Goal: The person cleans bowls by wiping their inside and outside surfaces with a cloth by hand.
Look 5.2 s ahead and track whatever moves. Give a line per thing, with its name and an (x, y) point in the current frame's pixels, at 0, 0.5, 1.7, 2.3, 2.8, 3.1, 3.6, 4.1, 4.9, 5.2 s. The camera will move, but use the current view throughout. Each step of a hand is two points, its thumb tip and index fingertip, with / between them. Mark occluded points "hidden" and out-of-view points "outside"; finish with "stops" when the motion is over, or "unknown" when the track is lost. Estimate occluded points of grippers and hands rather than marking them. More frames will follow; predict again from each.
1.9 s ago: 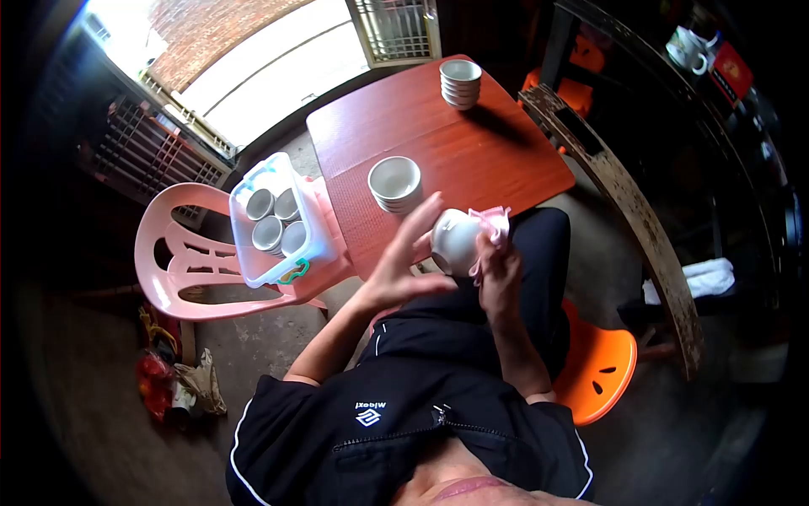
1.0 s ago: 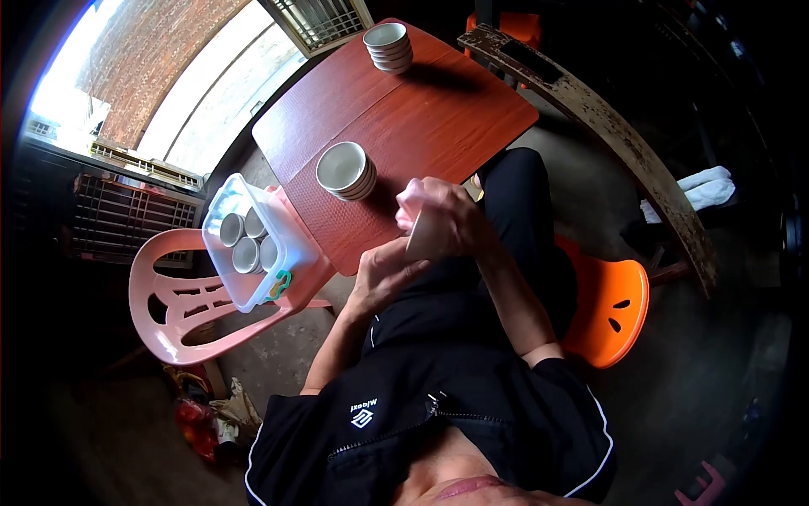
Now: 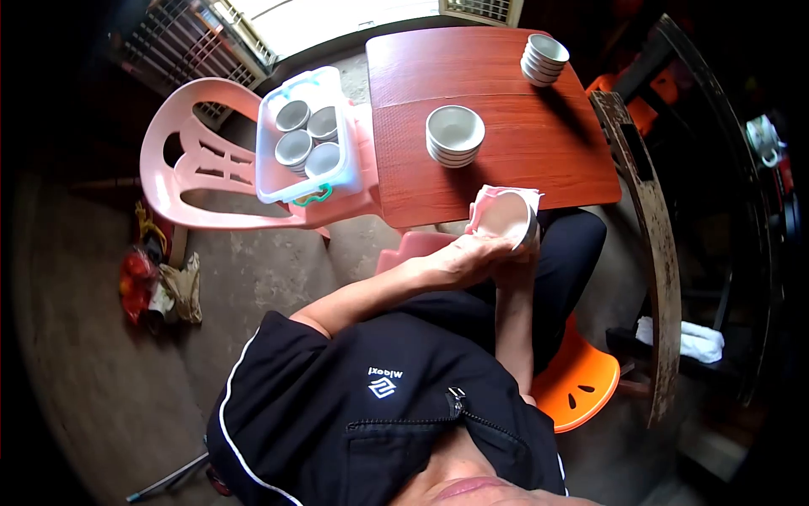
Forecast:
white ceramic bowl: (507, 220) (468, 194) (305, 142) (319, 157) stops
white ceramic bowl: (455, 129) (455, 129) (455, 129) (455, 129) (455, 129) (455, 129) (459, 129) (480, 140) (515, 231) (505, 242)
pink cloth: (493, 205) (501, 222) (524, 235) (541, 243) (538, 242) (535, 229) (544, 220) (576, 213) (548, 207) (523, 221)
left hand: (498, 267)/(519, 249) (470, 238)/(481, 221) (294, 164)/(305, 137) (301, 178)/(314, 176) (306, 183)/(322, 178) (293, 154)/(319, 135) (458, 163)/(465, 149) (482, 171)/(479, 167) (501, 237)/(510, 234) (510, 243)/(518, 251)
right hand: (547, 219)/(501, 199) (523, 215)/(501, 200) (551, 219)/(539, 205) (566, 230)/(559, 212) (566, 231)/(559, 212) (565, 231)/(552, 212) (571, 226)/(561, 206) (597, 250)/(563, 201) (506, 232)/(551, 208) (533, 216)/(529, 214)

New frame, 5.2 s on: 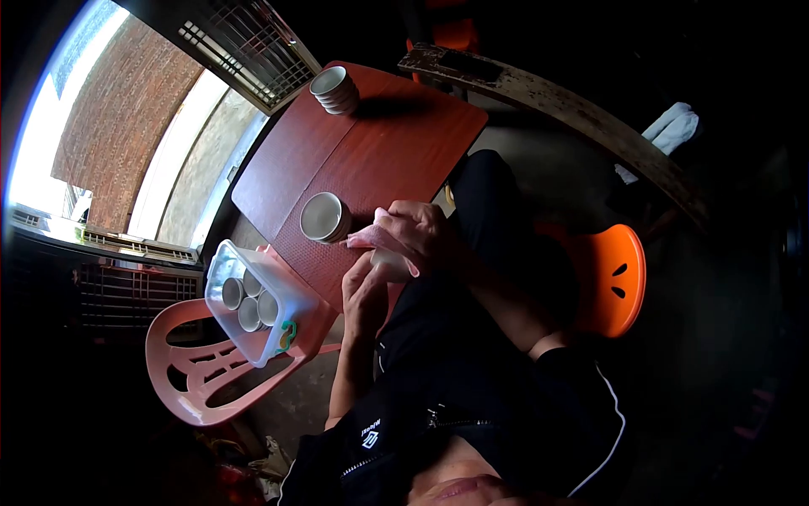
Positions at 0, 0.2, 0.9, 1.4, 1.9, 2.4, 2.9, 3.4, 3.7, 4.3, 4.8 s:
white ceramic bowl: (391, 263) (395, 274) (382, 263) (372, 254) (383, 260) (398, 259) (361, 244) (381, 247) (380, 253) (408, 262) (392, 257)
pink cloth: (380, 242) (372, 251) (394, 284) (387, 274) (395, 266) (425, 243) (370, 244) (414, 241) (401, 249) (426, 234) (389, 220)
left hand: (383, 266)/(399, 263) (375, 263)/(390, 255) (371, 269)/(380, 246) (388, 268)/(386, 259) (396, 270)/(392, 263) (380, 264)/(385, 262) (328, 247)/(357, 230) (361, 256)/(369, 252) (370, 262)/(375, 259) (406, 279)/(400, 269) (377, 258)/(389, 241)
right hand: (380, 232)/(383, 230) (376, 256)/(364, 243) (370, 268)/(368, 271) (378, 261)/(385, 248) (376, 260)/(383, 241) (400, 221)/(396, 227) (382, 265)/(364, 243) (387, 239)/(387, 219) (383, 229)/(384, 227) (405, 204)/(413, 229) (388, 196)/(375, 194)

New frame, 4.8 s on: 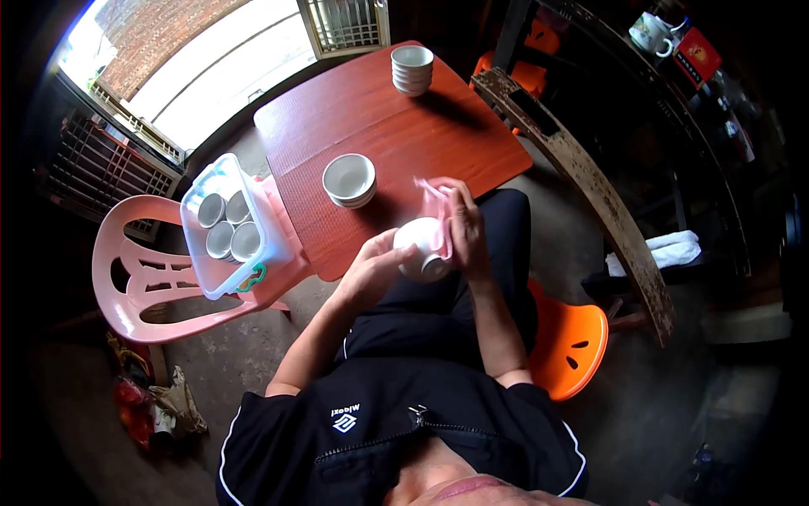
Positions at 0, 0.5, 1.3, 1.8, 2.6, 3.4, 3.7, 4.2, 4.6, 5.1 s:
white ceramic bowl: (421, 249) (392, 244) (422, 241) (430, 252) (399, 245) (408, 266) (428, 258) (415, 244) (419, 259) (418, 262)
pink cloth: (439, 215) (404, 247) (453, 250) (460, 240) (418, 259) (424, 286) (457, 249) (452, 248) (428, 232) (425, 240)
left hand: (412, 245)/(424, 234) (365, 224)/(398, 220) (411, 257)/(413, 238) (426, 290)/(431, 271) (377, 242)/(406, 224) (416, 300)/(429, 273) (423, 301)/(428, 279) (415, 273)/(422, 249) (423, 295)/(429, 275) (426, 293)/(424, 275)
right hand: (452, 193)/(436, 185) (404, 233)/(398, 217) (428, 241)/(445, 211) (446, 209)/(435, 226) (424, 248)/(409, 224) (405, 250)/(400, 242) (440, 225)/(420, 229) (424, 242)/(426, 216) (430, 223)/(409, 213) (420, 232)/(410, 242)

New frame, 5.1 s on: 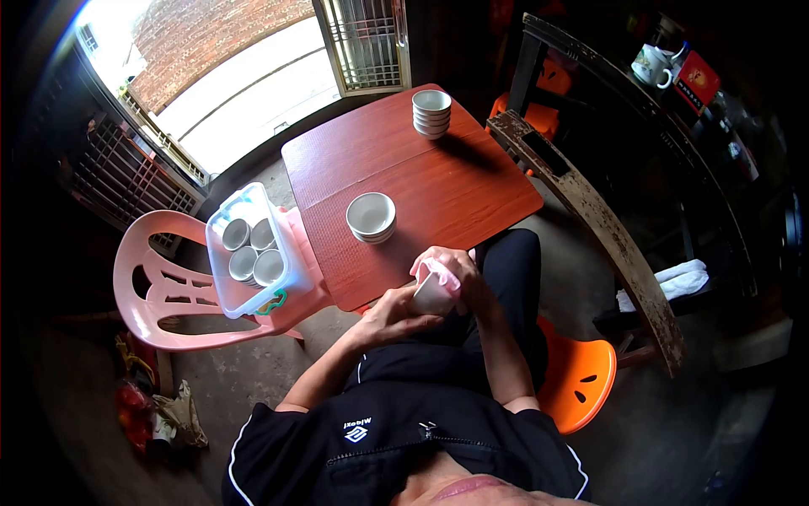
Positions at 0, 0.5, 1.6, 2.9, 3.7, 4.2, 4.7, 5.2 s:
white ceramic bowl: (432, 293) (425, 274) (427, 278) (438, 287) (402, 247) (427, 262) (391, 265) (397, 261)
pink cloth: (440, 273) (448, 261) (451, 271) (453, 269) (430, 260) (448, 273) (374, 303) (412, 284)
left hand: (439, 322)/(438, 305) (433, 308)/(435, 293) (418, 292)/(437, 271) (416, 294)/(441, 280) (404, 261)/(410, 241) (418, 260)/(414, 234) (374, 240)/(406, 247) (387, 242)/(406, 236)
right hand: (436, 266)/(426, 275) (439, 265)/(419, 243) (449, 248)/(429, 234) (452, 250)/(430, 250) (425, 276)/(425, 254) (451, 261)/(439, 258) (377, 328)/(376, 292) (407, 311)/(401, 292)

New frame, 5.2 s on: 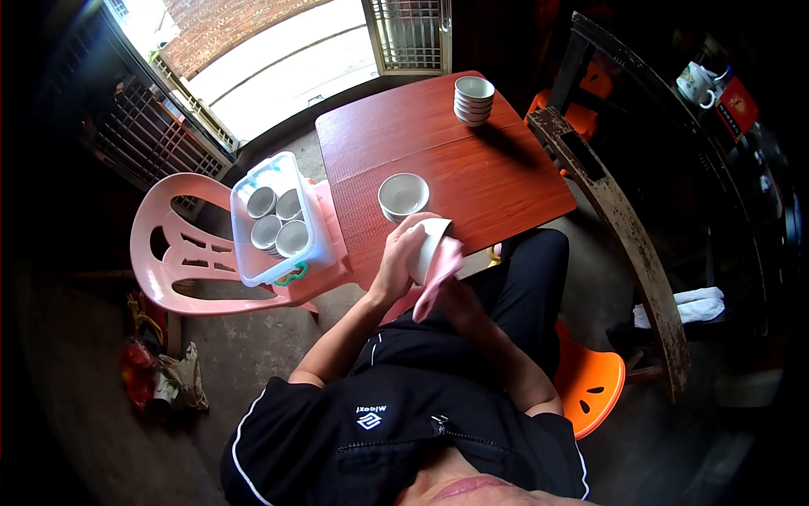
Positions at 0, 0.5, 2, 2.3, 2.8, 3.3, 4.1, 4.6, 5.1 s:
white ceramic bowl: (429, 247) (432, 250) (429, 257) (436, 252) (437, 243) (438, 244) (439, 257) (442, 249) (451, 249)
pink cloth: (440, 272) (413, 290) (420, 290) (440, 280) (451, 264) (455, 260) (429, 294) (458, 267) (468, 265)
left hand: (420, 226)/(440, 222) (421, 225)/(443, 230) (427, 230)/(441, 236) (429, 228)/(443, 230) (428, 226)/(443, 214) (417, 224)/(440, 206) (437, 228)/(454, 240) (427, 224)/(448, 236) (436, 228)/(462, 237)
right hand: (431, 298)/(428, 279) (415, 292)/(415, 277) (414, 290)/(421, 263) (420, 301)/(417, 276) (431, 297)/(432, 281) (437, 275)/(431, 271) (427, 297)/(430, 280) (439, 280)/(441, 268) (450, 278)/(449, 276)

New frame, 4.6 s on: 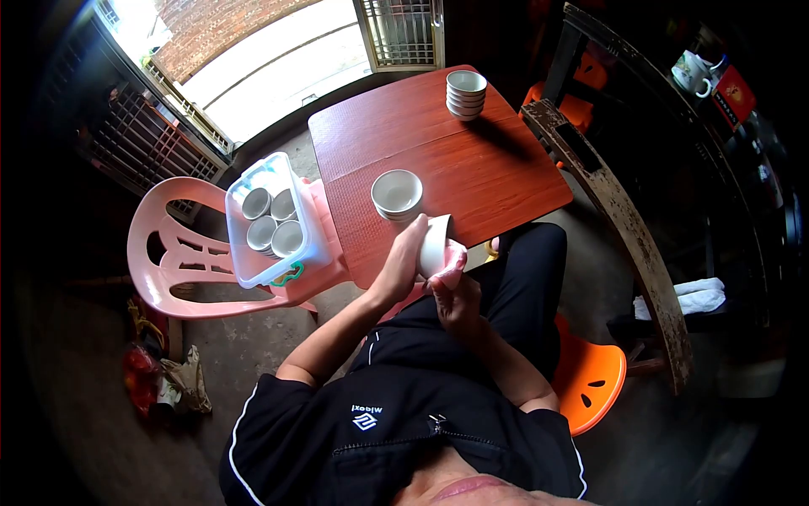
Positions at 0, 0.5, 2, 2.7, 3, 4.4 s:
white ceramic bowl: (435, 245) (444, 245) (435, 228) (438, 238) (442, 232) (451, 251)
pink cloth: (451, 263) (462, 261) (439, 251) (436, 263) (460, 244) (480, 257)
left hand: (419, 220)/(441, 232) (428, 224)/(456, 232) (429, 224)/(441, 211) (429, 217)/(442, 219) (410, 211)/(439, 207) (443, 268)/(438, 207)
right hand: (432, 276)/(435, 264) (443, 275)/(442, 272) (423, 274)/(424, 256) (423, 269)/(427, 248) (452, 249)/(458, 226) (480, 257)/(481, 233)

